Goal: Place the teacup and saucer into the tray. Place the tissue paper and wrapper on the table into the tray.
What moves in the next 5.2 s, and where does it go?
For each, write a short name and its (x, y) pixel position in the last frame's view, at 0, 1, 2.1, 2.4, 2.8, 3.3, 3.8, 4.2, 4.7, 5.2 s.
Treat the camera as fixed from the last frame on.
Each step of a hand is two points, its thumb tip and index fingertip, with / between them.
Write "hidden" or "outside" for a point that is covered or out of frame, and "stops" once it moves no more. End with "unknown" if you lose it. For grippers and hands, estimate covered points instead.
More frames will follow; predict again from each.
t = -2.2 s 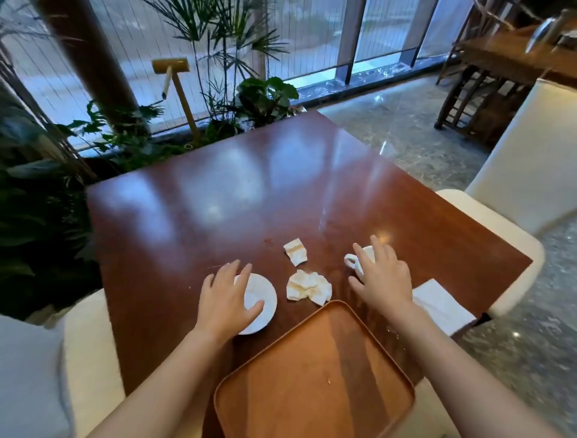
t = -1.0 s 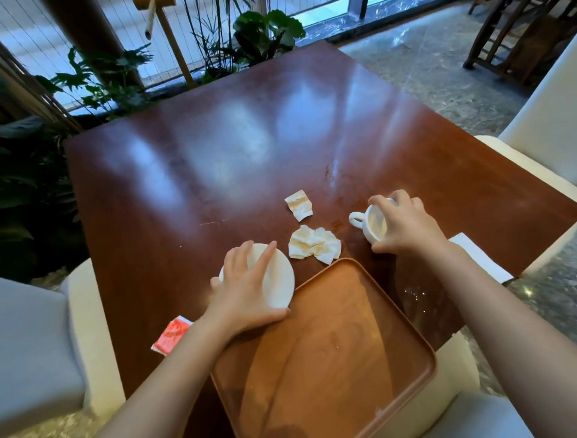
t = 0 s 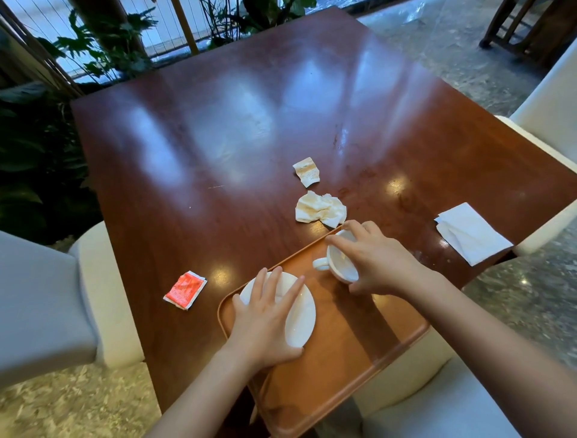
crumpled tissue: (321, 209) (335, 210) (358, 280) (362, 338) (356, 339) (341, 336) stops
folded white napkin: (472, 233) (465, 225) (417, 289) (378, 294) (380, 300) (387, 308) stops
small stained paper piece: (307, 172) (307, 172) (307, 172) (307, 172) (307, 172) (307, 172) (302, 172) (305, 171) (309, 189) (293, 194)
red wrapper: (185, 290) (185, 290) (185, 290) (185, 290) (185, 290) (185, 290) (188, 290) (191, 291) (194, 294) (209, 283)
left hand: (304, 346)/(303, 274) (330, 218)/(341, 195) (350, 289)/(359, 266) (370, 339)/(372, 335) (356, 362)/(358, 332) (338, 326)/(339, 311) (198, 270)/(208, 239) (187, 306)/(196, 271) (193, 298)/(194, 282) (204, 294)/(202, 288)
right hand: (351, 288)/(330, 240) (456, 243)/(452, 220) (420, 303)/(417, 291) (389, 319)/(385, 299) (387, 325)/(395, 319) (383, 291)/(381, 276) (306, 180)/(296, 163) (311, 182)/(298, 177) (313, 186)/(311, 191) (294, 201)/(292, 203)

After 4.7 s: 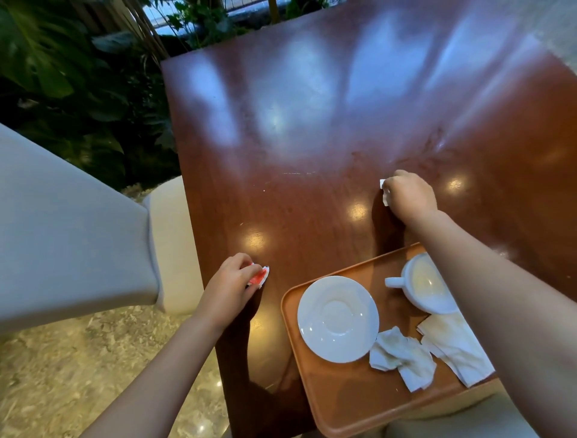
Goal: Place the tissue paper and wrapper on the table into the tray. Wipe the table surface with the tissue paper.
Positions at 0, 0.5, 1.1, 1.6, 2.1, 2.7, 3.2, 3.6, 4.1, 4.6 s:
brown plastic tray: (389, 337) (389, 337) (389, 337) (389, 337) (383, 339) (347, 271) (328, 227) (324, 218) stops
folded white napkin: (456, 346) (456, 346) (456, 346) (456, 346) (456, 346) (456, 346) (456, 346) (456, 346) (372, 226) (451, 244)
small stained paper piece: (386, 191) (376, 199) (407, 365) (394, 375) (320, 250) stops
red wrapper: (258, 277) (274, 271) (365, 372) (357, 384) (285, 248) stops
left hand: (259, 283)/(261, 267) (272, 284)/(271, 278) (363, 393)/(359, 386) outside/(363, 406) outside/(345, 435) (295, 339)/(289, 337) (270, 278)/(265, 279) (278, 277)/(282, 265) (382, 329)/(386, 291) (389, 332)/(390, 288)
right hand: (396, 193)/(392, 197) (383, 213)/(379, 213) (410, 373)/(411, 372) (418, 400)/(417, 379) (491, 400)/(471, 386) (424, 323)/(418, 332) (376, 274)/(382, 278) (379, 267)/(381, 258) (375, 247)/(368, 225) (477, 267)/(477, 253)

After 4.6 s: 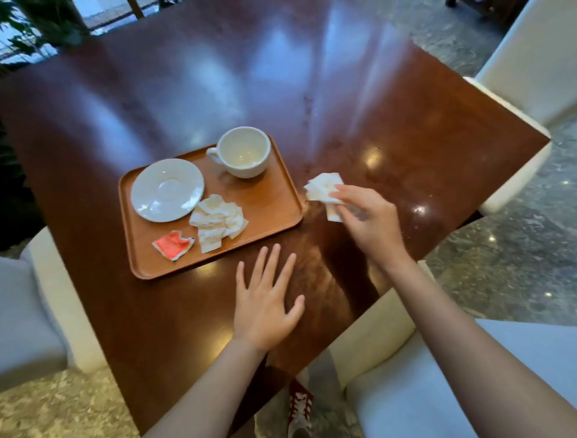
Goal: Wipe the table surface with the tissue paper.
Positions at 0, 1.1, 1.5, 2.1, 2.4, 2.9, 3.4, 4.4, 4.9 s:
folded white napkin: (326, 193) (404, 216) (374, 257) (412, 211) (401, 191) (356, 237) (325, 302) (352, 305) (330, 349)
left hand: (300, 295)/(290, 253) (299, 294)/(291, 253) (300, 294)/(290, 253) (299, 292)/(289, 252) (299, 293)/(289, 252) (300, 293)/(290, 252) (290, 287)/(289, 252) stops
right hand: (349, 206)/(345, 194) (399, 226)/(402, 200) (377, 279)/(371, 251) (416, 231)/(413, 205) (398, 203)/(396, 180) (354, 258)/(349, 228) (331, 328)/(316, 296) (361, 332)/(347, 302) (347, 376)/(324, 345)

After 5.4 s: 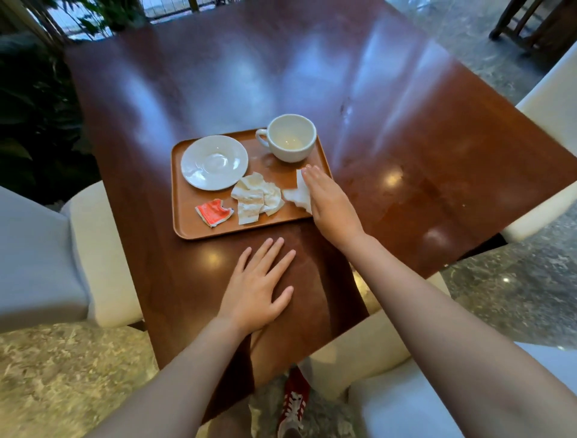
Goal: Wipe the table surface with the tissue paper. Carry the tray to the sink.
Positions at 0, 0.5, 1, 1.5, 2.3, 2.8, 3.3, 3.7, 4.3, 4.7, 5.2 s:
white saucer: (215, 163) (215, 163) (215, 163) (215, 163) (215, 163) (213, 163) (178, 159) (42, 213) outside hidden hidden
white teacup: (291, 137) (291, 137) (291, 137) (291, 137) (291, 137) (292, 137) (275, 119) (187, 125) outside hidden hidden
brown plastic tray: (252, 182) (252, 182) (252, 182) (252, 182) (256, 180) (255, 182) (231, 180) (143, 231) outside hidden hidden
crumpled tissue: (258, 193) (258, 193) (258, 193) (258, 193) (258, 193) (258, 196) (239, 198) (161, 248) outside outside outside
folded white napkin: (301, 192) (305, 199) (303, 192) (306, 181) (313, 187) (313, 191) (305, 183) (258, 205) outside outside outside
small stained paper piece: (250, 210) (250, 210) (250, 210) (250, 210) (250, 210) (251, 211) (229, 217) (151, 285) outside outside outside
red wrapper: (214, 212) (214, 212) (214, 212) (214, 212) (214, 212) (212, 215) (181, 224) (68, 319) outside hidden hidden
left hand: (290, 286)/(291, 250) (292, 286)/(293, 250) (292, 286)/(293, 249) (292, 285)/(294, 249) (180, 189)/(173, 185) (170, 191)/(170, 186) (128, 195)/(130, 189) outside outside unknown
right hand: (316, 195)/(305, 171) (310, 204)/(304, 189) (312, 196)/(312, 198) (309, 197)/(311, 185) (336, 173)/(333, 175) (336, 176)/(329, 174) (332, 164)/(322, 160) (291, 177)/(281, 181) outside outside outside

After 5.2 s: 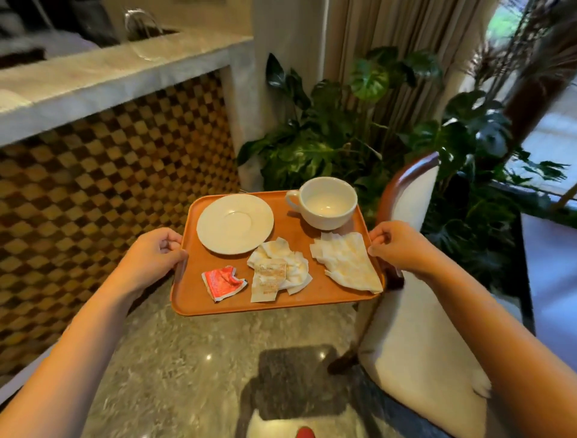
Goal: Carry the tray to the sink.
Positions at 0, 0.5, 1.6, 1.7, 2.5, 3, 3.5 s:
white saucer: (235, 224) (204, 151) (165, 46) (159, 39) (139, 43) (142, 50) (142, 50)
white teacup: (327, 202) (267, 127) (206, 26) (198, 21) (171, 28) (172, 37) (172, 37)
brown plastic tray: (278, 251) (237, 165) (192, 52) (185, 46) (162, 47) (165, 55) (165, 55)
crumpled tissue: (281, 265) (244, 177) (198, 61) (192, 54) (169, 56) (171, 63) (171, 63)
folded white napkin: (347, 262) (288, 165) (226, 48) (217, 41) (189, 45) (191, 52) (191, 52)
small stained paper piece: (268, 282) (235, 188) (196, 67) (189, 60) (167, 60) (169, 67) (169, 67)
red wrapper: (224, 283) (202, 191) (174, 72) (168, 64) (149, 63) (152, 69) (152, 69)
left hand: (186, 246)/(189, 243) (169, 170)/(172, 167) (143, 59)/(145, 56) (138, 52)/(140, 49) (122, 52)/(123, 52) (126, 60)/(125, 58) (129, 61)/(127, 59)
right hand: (367, 245)/(361, 243) (301, 155)/(296, 156) (231, 43)/(229, 41) (224, 39)/(221, 36) (194, 39)/(191, 38) (195, 46)/(194, 48) (194, 46)/(194, 47)

